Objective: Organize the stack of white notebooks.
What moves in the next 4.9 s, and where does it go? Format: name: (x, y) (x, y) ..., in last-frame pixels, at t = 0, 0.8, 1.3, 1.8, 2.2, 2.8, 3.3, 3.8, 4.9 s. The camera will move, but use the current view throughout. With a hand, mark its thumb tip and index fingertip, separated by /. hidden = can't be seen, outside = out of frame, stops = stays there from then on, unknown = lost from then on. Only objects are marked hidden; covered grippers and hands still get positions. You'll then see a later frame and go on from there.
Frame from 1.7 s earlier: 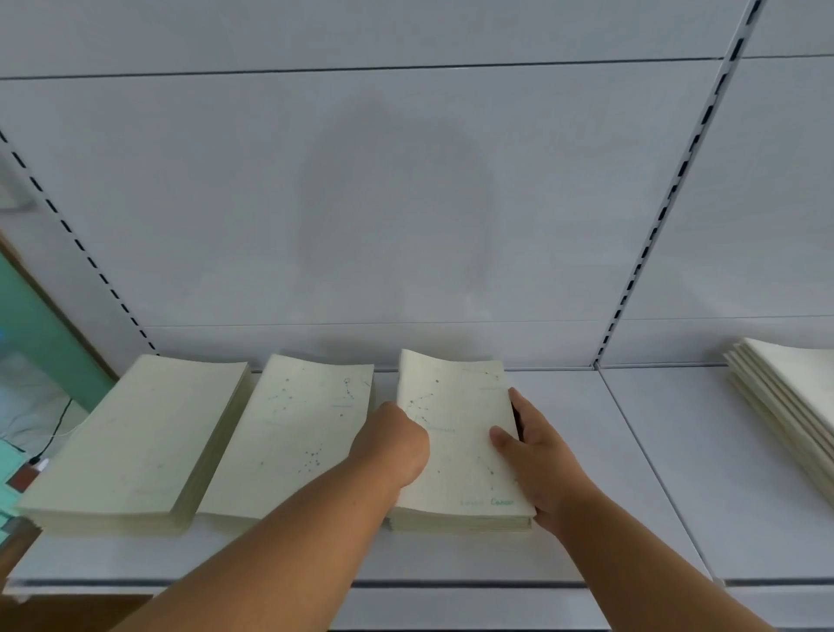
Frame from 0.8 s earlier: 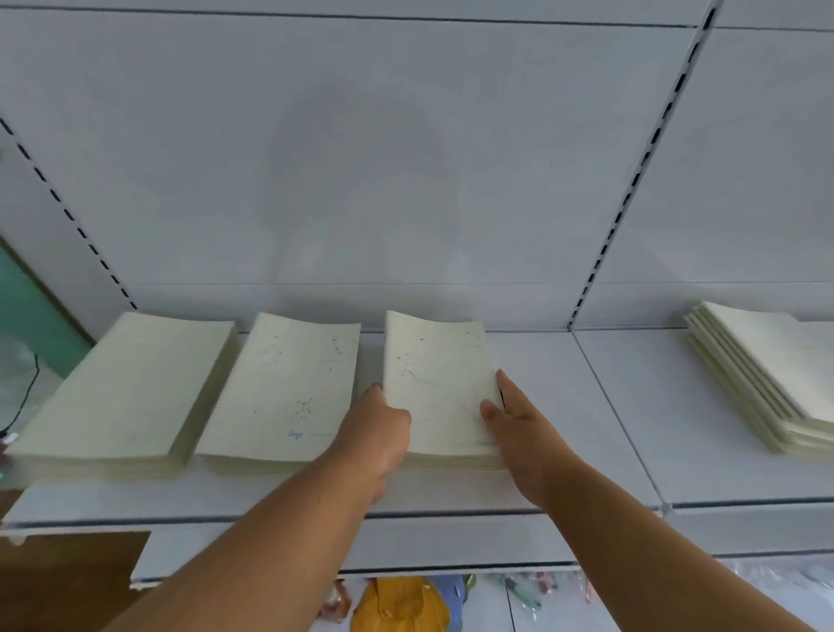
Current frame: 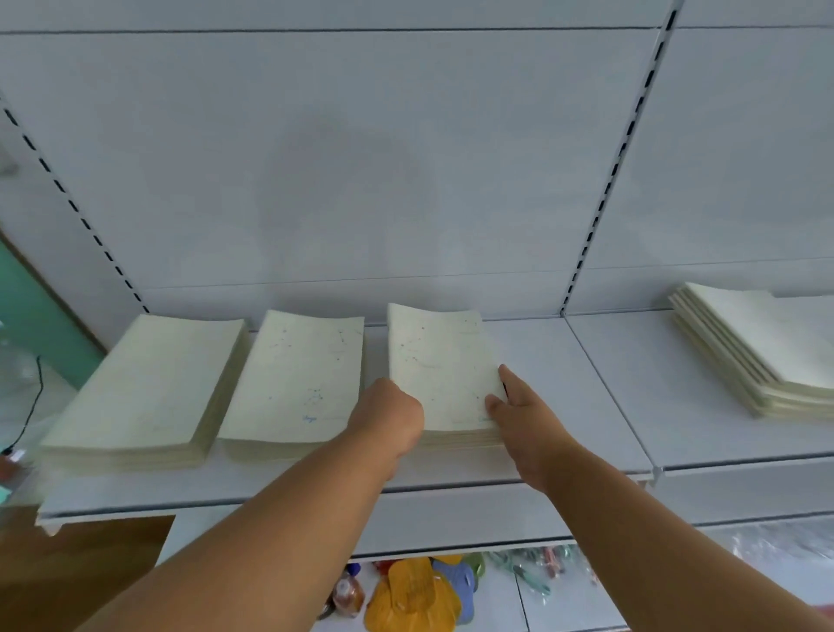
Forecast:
white notebook stack with constellation cover: (443, 371) (405, 376) stops
plain cream-white notebook stack: (758, 347) (758, 347) (715, 358) (715, 356) (628, 332) (636, 357) (628, 364) (638, 359) (598, 360)
left hand: (396, 410)/(403, 402) (591, 368)/(588, 328) (752, 318)/(717, 345) (818, 314)/(754, 314) (688, 315)/(642, 288) (734, 308)/(617, 253) (722, 314)/(669, 295) (714, 302)/(666, 279) (657, 387)/(615, 342)
right hand: (489, 397)/(499, 366) (698, 328)/(709, 289) (806, 338)/(799, 309) (806, 323)/(830, 292) (714, 306)/(716, 284) (817, 258)/(741, 272) (746, 292)/(748, 280) (778, 280)/(748, 276) (686, 395)/(662, 351)

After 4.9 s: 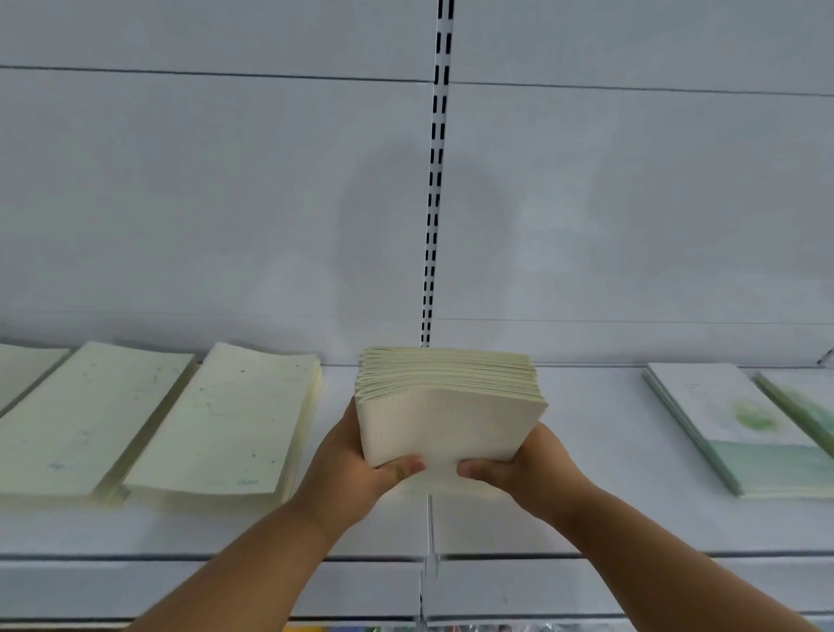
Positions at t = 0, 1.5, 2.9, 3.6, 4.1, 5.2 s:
plain cream-white notebook stack: (446, 417) (419, 438) (418, 432) (421, 430) (419, 435) (393, 433)
left hand: (427, 462)/(400, 406) (372, 427)/(363, 425) (374, 532)/(363, 499) (376, 531)/(360, 506) (387, 405)/(367, 430) (331, 425)/(337, 424)
right hand: (461, 473)/(466, 418) (446, 429)/(460, 395) (446, 539)/(473, 499) (448, 536)/(477, 512) (486, 412)/(483, 444) (430, 425)/(418, 400)

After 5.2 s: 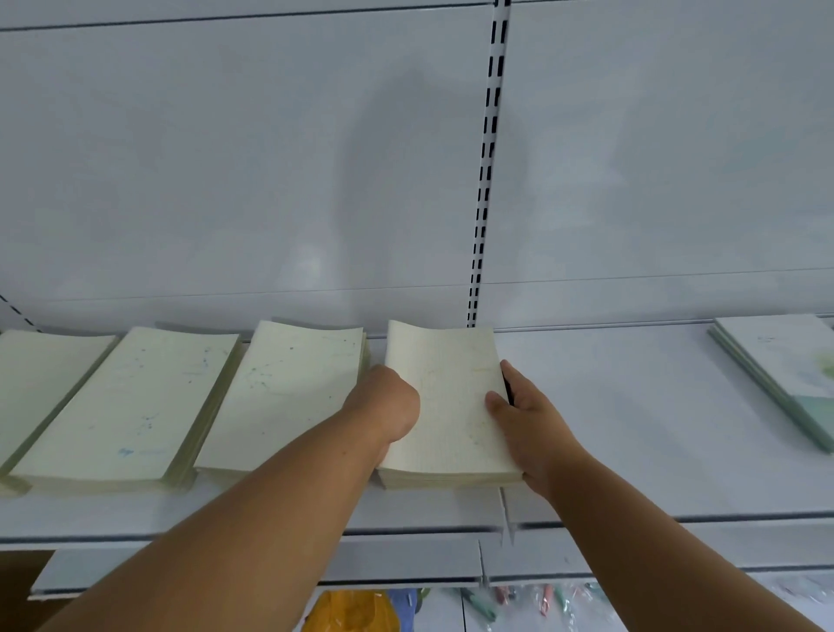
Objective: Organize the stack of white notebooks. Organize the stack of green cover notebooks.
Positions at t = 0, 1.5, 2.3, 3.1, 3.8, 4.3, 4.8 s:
plain cream-white notebook stack: (447, 404) (393, 394) stops
green notebook stack with tree and teal band: (795, 371) (813, 379) outside (764, 360) (631, 400) (617, 405) (628, 401)
left hand: (389, 399)/(395, 399) (809, 331)/(777, 341) outside/(827, 272) (762, 366)/(795, 341) (606, 374)/(605, 385) (572, 381)/(582, 383) (652, 472)/(604, 426)
right hand: (491, 395)/(476, 370) outside outside outside (692, 375)/(695, 392) (666, 376)/(694, 384) (696, 444)/(698, 400)

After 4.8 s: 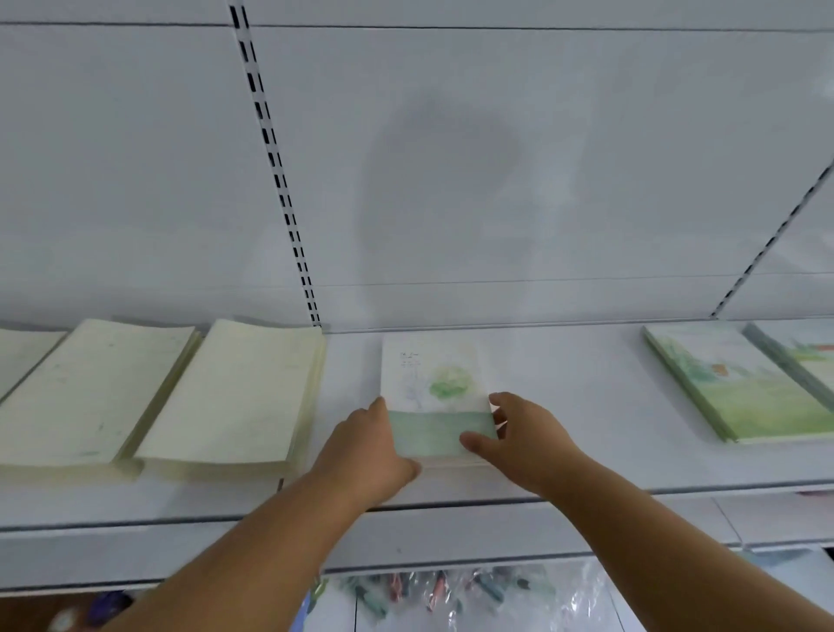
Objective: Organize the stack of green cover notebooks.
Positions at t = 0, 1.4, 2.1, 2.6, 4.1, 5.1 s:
green notebook stack with tree and teal band: (438, 397) (402, 393) stops
green notebook stack with meadow and pines: (740, 381) (740, 381) (734, 380) (735, 350) (646, 354) (583, 393)
left hand: (417, 461)/(392, 420) (552, 426)/(552, 390) (715, 356)/(695, 366) (726, 344)/(708, 321) (605, 389)/(604, 379) (539, 453)/(530, 381)
right hand: (460, 435)/(486, 396) (651, 394)/(654, 354) (777, 389)/(766, 364) (762, 342)/(763, 328) (709, 374)/(698, 367) (639, 458)/(623, 391)

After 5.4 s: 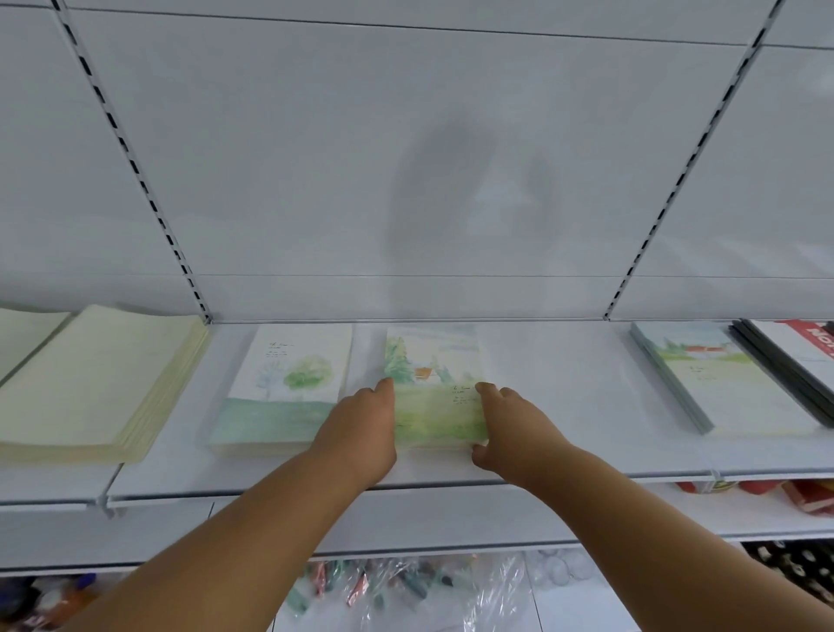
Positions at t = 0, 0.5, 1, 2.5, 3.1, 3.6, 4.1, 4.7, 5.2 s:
pale green notebook stack with red-roofed house: (721, 378) (721, 378) (721, 378) (721, 378) (721, 378) (723, 371) (673, 348) (637, 357) (616, 355)
left hand: (375, 433)/(389, 386) (379, 436)/(385, 395) (400, 453)/(383, 383) (398, 376)/(381, 366) (687, 382)/(661, 372) (706, 340)/(697, 353) (641, 327)/(624, 308) (601, 360)/(593, 341) (564, 386)/(559, 369)
right hand: (474, 444)/(479, 394) (474, 439)/(478, 391) (494, 448)/(484, 373) (498, 371)/(512, 386) (738, 356)/(736, 343) (746, 369)/(747, 351) (727, 315)/(686, 309) (670, 358)/(661, 346) (654, 374)/(662, 365)

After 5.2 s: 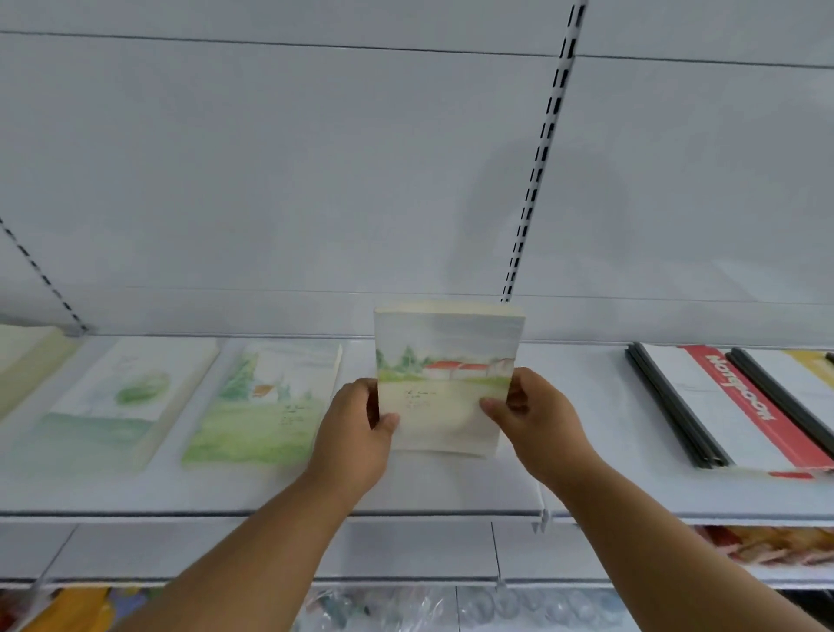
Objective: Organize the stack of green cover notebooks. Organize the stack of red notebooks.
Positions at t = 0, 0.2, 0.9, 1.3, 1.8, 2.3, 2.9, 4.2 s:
pale green notebook stack with red-roofed house: (444, 379) (447, 391) (442, 402) (443, 402) (443, 402) (440, 401) (447, 405) (447, 405)
red and white notebook stack: (727, 407) (727, 407) (727, 407) (727, 407) (727, 407) (727, 407) (727, 407) (678, 370)
left hand: (394, 410)/(390, 392) (402, 411)/(401, 411) (404, 464)/(389, 431) (392, 454)/(393, 413) (387, 455)/(391, 410) (385, 448)/(402, 413) (414, 434)/(421, 378) (706, 356)/(697, 330)
right hand: (483, 401)/(487, 392) (484, 393)/(495, 409) (462, 453)/(491, 411) (478, 467)/(489, 421) (475, 465)/(488, 419) (474, 460)/(493, 406) (541, 438)/(542, 368) (765, 340)/(749, 332)

